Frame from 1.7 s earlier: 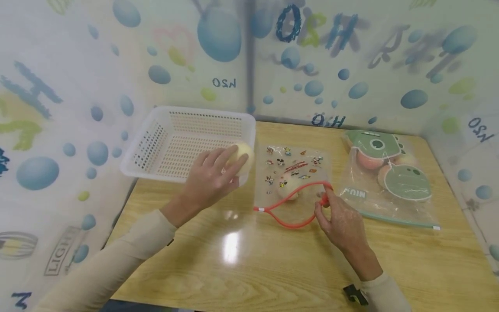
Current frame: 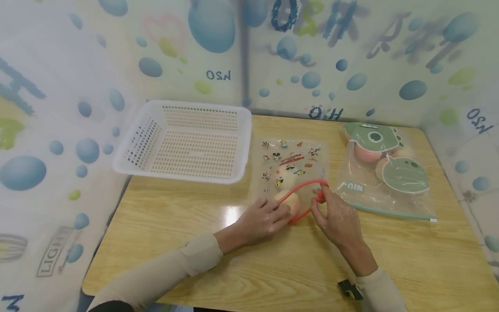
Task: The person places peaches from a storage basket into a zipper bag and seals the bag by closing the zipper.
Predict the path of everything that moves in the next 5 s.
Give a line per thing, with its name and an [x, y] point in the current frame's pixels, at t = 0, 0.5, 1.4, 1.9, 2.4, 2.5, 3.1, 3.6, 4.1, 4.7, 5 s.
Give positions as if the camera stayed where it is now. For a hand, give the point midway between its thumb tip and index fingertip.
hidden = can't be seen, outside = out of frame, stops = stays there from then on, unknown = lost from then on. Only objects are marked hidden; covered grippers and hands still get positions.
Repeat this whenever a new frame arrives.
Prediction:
pale yellow-pink peach: [288, 205] [289, 200] [297, 188] [292, 173] [280, 171] [280, 171] [283, 172] [286, 175] [286, 180] hidden hidden
clear cartoon-print bag with red zipper: [290, 177] [291, 176] [297, 175] [295, 167] [291, 169] [290, 170] [293, 169] [297, 171] [297, 175] stops
left hand: [284, 216] [284, 217] [252, 185] [243, 165] [236, 158] [235, 157] [233, 162] [243, 180] [249, 185] [257, 189] [255, 188]
right hand: [314, 195] [316, 195] [332, 186] [341, 185] [330, 199] [331, 202] [346, 191] [354, 179] [333, 184] [265, 188] [255, 188]

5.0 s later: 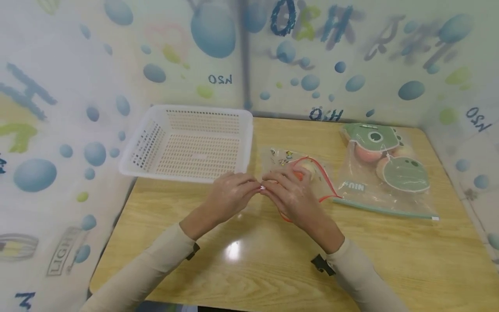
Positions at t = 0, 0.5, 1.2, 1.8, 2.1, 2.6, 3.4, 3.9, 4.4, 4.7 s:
left hand: [257, 188] [260, 191] [257, 189] [257, 191] [256, 189] [254, 189] [252, 192] [250, 191] stops
right hand: [257, 188] [262, 190] [260, 188] [261, 191] [264, 189] [266, 188] [270, 190] [272, 189] [276, 190] [276, 191]

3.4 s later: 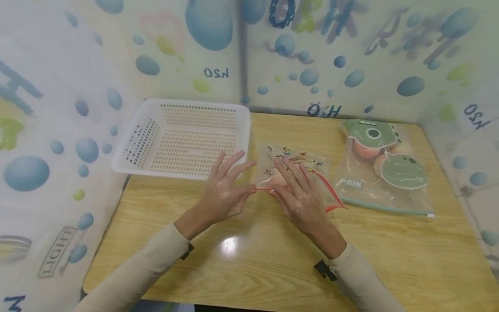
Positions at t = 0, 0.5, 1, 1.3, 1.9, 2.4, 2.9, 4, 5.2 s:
left hand: [249, 189] [247, 189] [245, 189] [244, 188] [243, 187] [241, 186] stops
right hand: [268, 187] [270, 187] [273, 188] [274, 188] [277, 187] [282, 188] [286, 189] [292, 191] [297, 193]

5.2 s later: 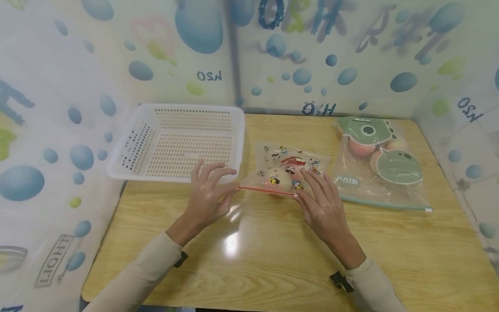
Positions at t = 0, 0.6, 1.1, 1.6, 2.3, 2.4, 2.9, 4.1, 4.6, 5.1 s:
left hand: [233, 188] [232, 188] [231, 188] [229, 189] [228, 189] [228, 190] [228, 190] [225, 189] stops
right hand: [293, 193] [296, 194] [298, 193] [300, 193] [300, 194] [300, 195] [304, 198] [312, 200] [317, 201] [319, 202]

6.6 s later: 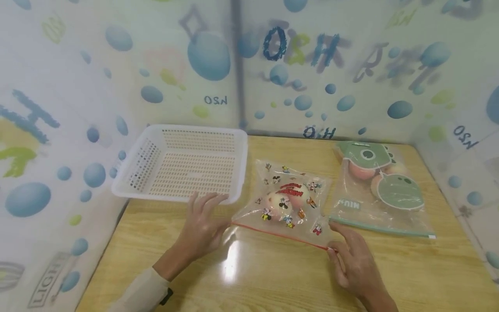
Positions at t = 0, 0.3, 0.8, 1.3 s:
clear cartoon-print bag with red zipper: [287, 204] [287, 211] [290, 214] hidden
left hand: [224, 226] [226, 246] [265, 237] unknown
right hand: [325, 250] [325, 263] [299, 232] unknown

